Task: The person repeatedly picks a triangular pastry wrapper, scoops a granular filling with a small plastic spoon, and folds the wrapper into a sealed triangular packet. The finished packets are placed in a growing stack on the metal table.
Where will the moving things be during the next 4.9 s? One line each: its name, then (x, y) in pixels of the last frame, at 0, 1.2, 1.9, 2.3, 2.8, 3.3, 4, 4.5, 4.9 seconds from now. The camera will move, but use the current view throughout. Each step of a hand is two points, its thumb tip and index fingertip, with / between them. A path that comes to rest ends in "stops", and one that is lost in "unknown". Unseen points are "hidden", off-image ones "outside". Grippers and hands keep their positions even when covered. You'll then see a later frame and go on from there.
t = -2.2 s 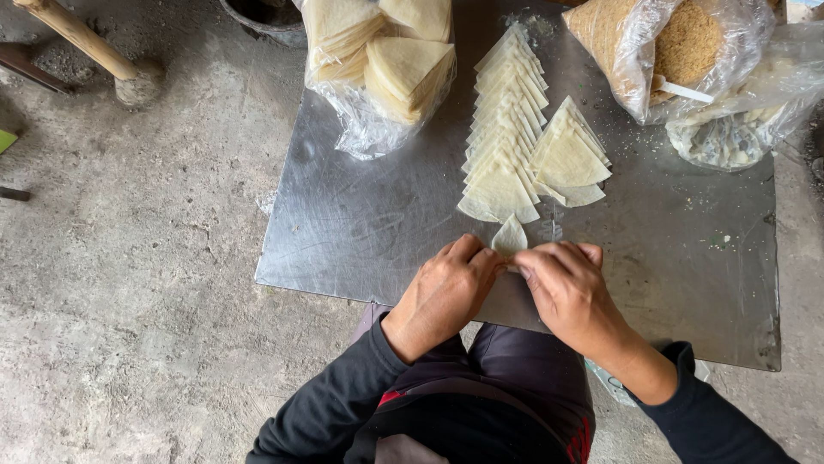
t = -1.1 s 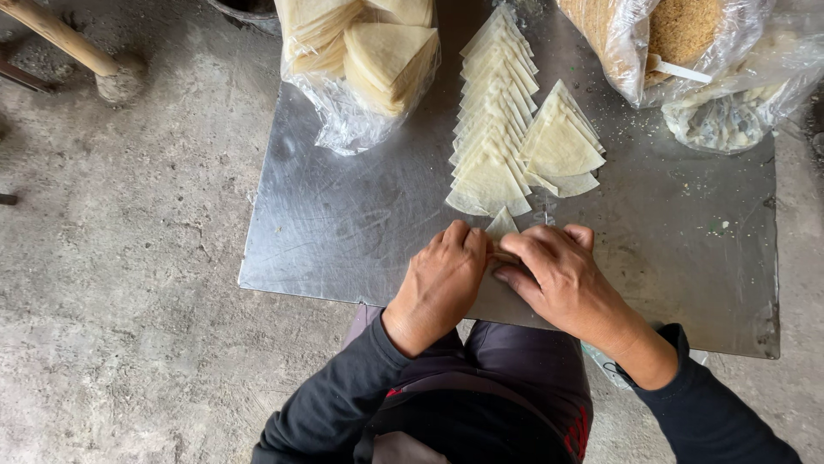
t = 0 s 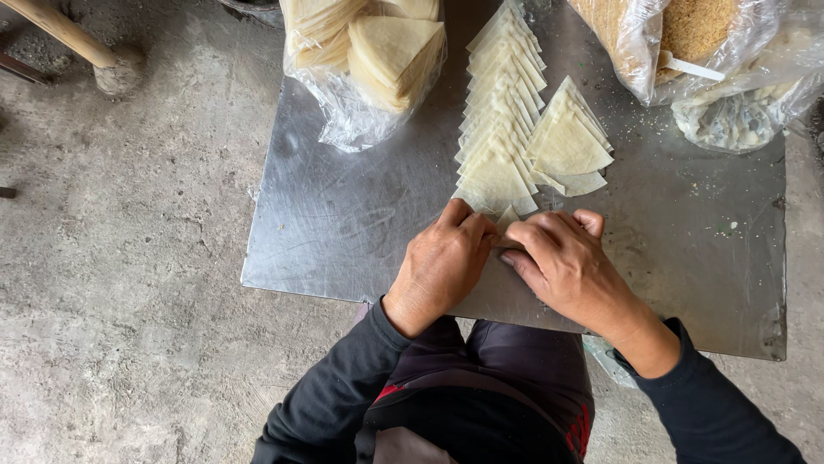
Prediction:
triangular pastry wrapper: (506, 228) (503, 248) (506, 239) outside (701, 358) hidden hidden hidden hidden
triangular pastry wrapper: (493, 188) (493, 188) (493, 188) (493, 188) (493, 188) (493, 188) (512, 171) (523, 177) (507, 208)
left hand: (490, 238)/(490, 229) (491, 256)/(484, 243) (481, 247)/(487, 224) (466, 240)/(459, 215) (451, 212)/(438, 203) (457, 201)/(444, 196) (471, 208)/(466, 192) (470, 207)/(464, 185) (483, 216)/(472, 188)
right hand: (506, 258)/(509, 235) (514, 264)/(512, 245) (507, 259)/(509, 219) (778, 341)/(796, 328) (682, 328)/(700, 337) (788, 325)/(804, 314) (523, 166)/(526, 162) (537, 180)/(533, 168) (493, 241)/(497, 221)

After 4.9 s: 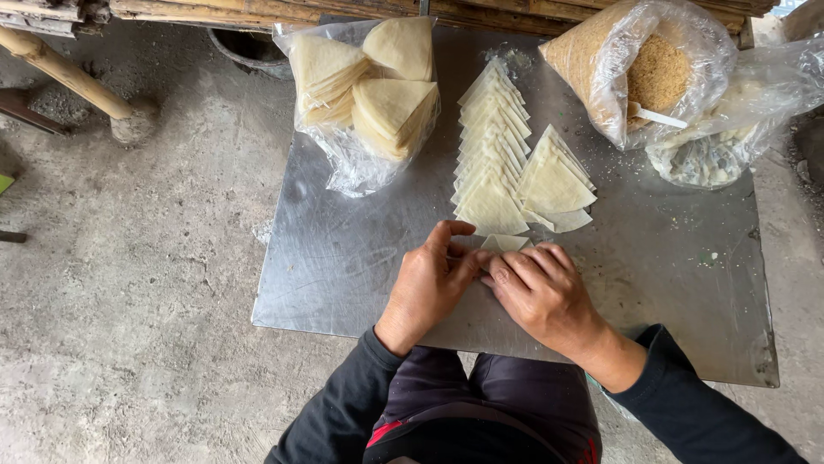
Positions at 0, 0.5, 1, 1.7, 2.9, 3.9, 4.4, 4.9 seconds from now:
triangular pastry wrapper: (502, 246) (513, 260) (520, 286) (511, 244) (502, 255) stops
small white plastic spoon: (655, 116) (655, 116) (649, 118) (643, 119) (650, 111) (670, 113) (562, 218) (516, 255)
left hand: (480, 254)/(469, 229) (477, 261)/(470, 244) (493, 280)/(486, 267) (476, 242)/(465, 231) (469, 261)/(456, 256) stops
right hand: (491, 278)/(494, 259) (562, 210)/(568, 183) (658, 143)/(661, 127) (667, 133)/(659, 130) (670, 111)/(667, 107) (690, 119)/(691, 112) (589, 223)/(584, 213) (545, 263)/(536, 254)

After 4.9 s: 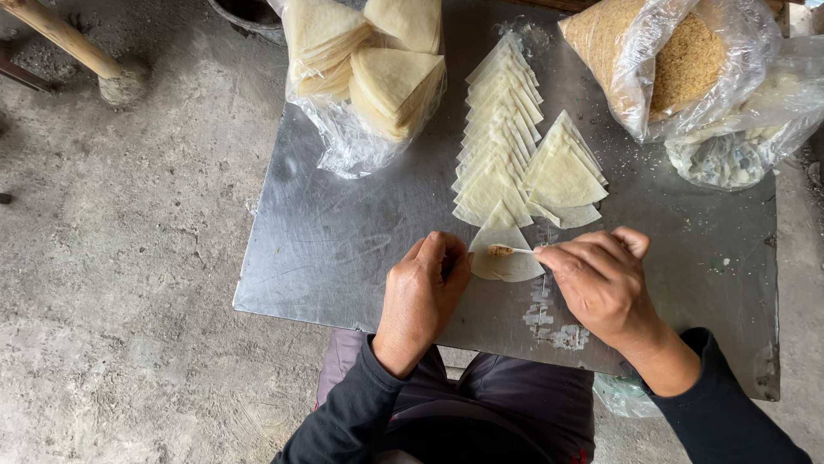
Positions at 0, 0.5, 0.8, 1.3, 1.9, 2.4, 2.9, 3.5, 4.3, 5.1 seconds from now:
small white plastic spoon: (518, 250) (552, 238) (695, 100) (666, 113) stops
left hand: (464, 256)/(456, 251) (466, 257)/(457, 250) (471, 255)/(460, 248) (473, 259)/(468, 250) (478, 265)/(474, 252) (475, 274)/(477, 260) (484, 284)/(488, 264) (480, 291)/(492, 268) (470, 298)/(493, 270) (485, 297)/(495, 268)
right hand: (546, 259)/(539, 249) (579, 254)/(582, 250) (730, 139)/(716, 131) (540, 285)/(533, 267) (534, 283)/(534, 270) (536, 279)/(531, 267) (535, 291)/(530, 267) (522, 292)/(518, 269) (514, 306)/(502, 280) (508, 311)/(504, 284)

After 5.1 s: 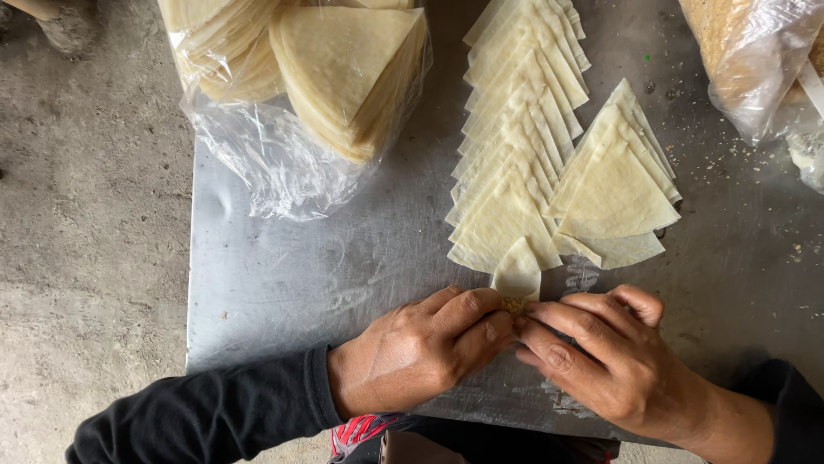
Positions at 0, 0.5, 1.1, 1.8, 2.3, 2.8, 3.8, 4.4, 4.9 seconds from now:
left hand: (496, 353)/(509, 317) (486, 353)/(510, 315) (486, 351)/(518, 314) (494, 346)/(508, 325) (497, 342)/(500, 314) (502, 331)/(487, 306) (511, 331)/(507, 301) (509, 310)/(494, 285) (492, 320)/(501, 286)
right hand: (526, 357)/(522, 326) (524, 355)/(523, 324) (536, 342)/(531, 317) (527, 346)/(529, 321) (521, 341)/(529, 319) (526, 331)/(533, 308) (523, 326)/(521, 308) (524, 317)/(531, 296) (532, 317)/(537, 296)

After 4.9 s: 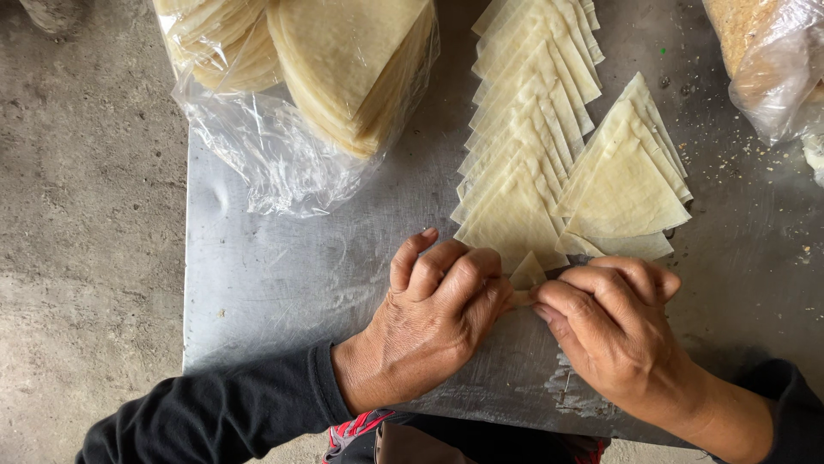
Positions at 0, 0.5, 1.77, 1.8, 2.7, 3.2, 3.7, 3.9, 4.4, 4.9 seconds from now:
triangular pastry wrapper: (525, 284) (522, 316) (528, 275) (527, 273) outside (715, 378) hidden hidden hidden hidden
triangular pastry wrapper: (511, 227) (511, 227) (511, 227) (511, 227) (511, 227) (511, 227) (511, 227) (511, 227) (553, 161) (524, 205)
left hand: (495, 317)/(505, 283) (500, 337)/(500, 309) (483, 298)/(505, 269) (482, 295)/(504, 267) (471, 221)/(450, 206) (466, 239)/(442, 219) (468, 233)/(456, 214) (468, 227)/(458, 211) (481, 225)/(472, 207) (468, 211)/(471, 192)
right hand: (535, 314)/(541, 293) (541, 349)/(534, 324) (527, 295)/(539, 264) (526, 294)/(539, 263) outside (763, 363)/(782, 367) outside (527, 310)/(550, 265) (564, 151)/(564, 143) (530, 227)/(532, 214)

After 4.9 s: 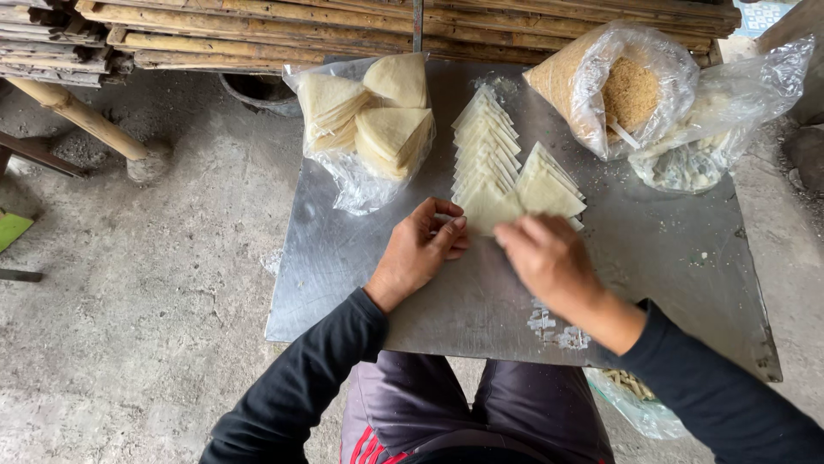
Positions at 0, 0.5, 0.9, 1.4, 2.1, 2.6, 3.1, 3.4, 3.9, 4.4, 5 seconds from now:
triangular pastry wrapper: (493, 215) (493, 246) (494, 250) (495, 250) (496, 250) (494, 250) (494, 251) (496, 250) stops
small white plastic spoon: (622, 134) (622, 134) (618, 129) (617, 136) (653, 129) (514, 249) (502, 253) (513, 248) (589, 188) (617, 132) (617, 132)
left hand: (461, 222)/(461, 217) (469, 251)/(459, 238) (470, 256)/(459, 243) (469, 258)/(460, 246) (469, 258)/(460, 246) (471, 259)/(462, 245) (471, 260)/(463, 247) (470, 260)/(462, 249) (472, 259)/(464, 246) (470, 255)/(469, 243) (485, 264)/(481, 250)
right hand: (500, 234)/(501, 227) (511, 244)/(516, 225) (615, 129)/(626, 124) (627, 133)/(623, 132) (671, 138)/(668, 131) (537, 255)/(531, 249) (530, 269)/(520, 258) (537, 266)/(530, 258) (610, 202)/(611, 198) (608, 188)/(614, 167) (534, 270)/(524, 262)

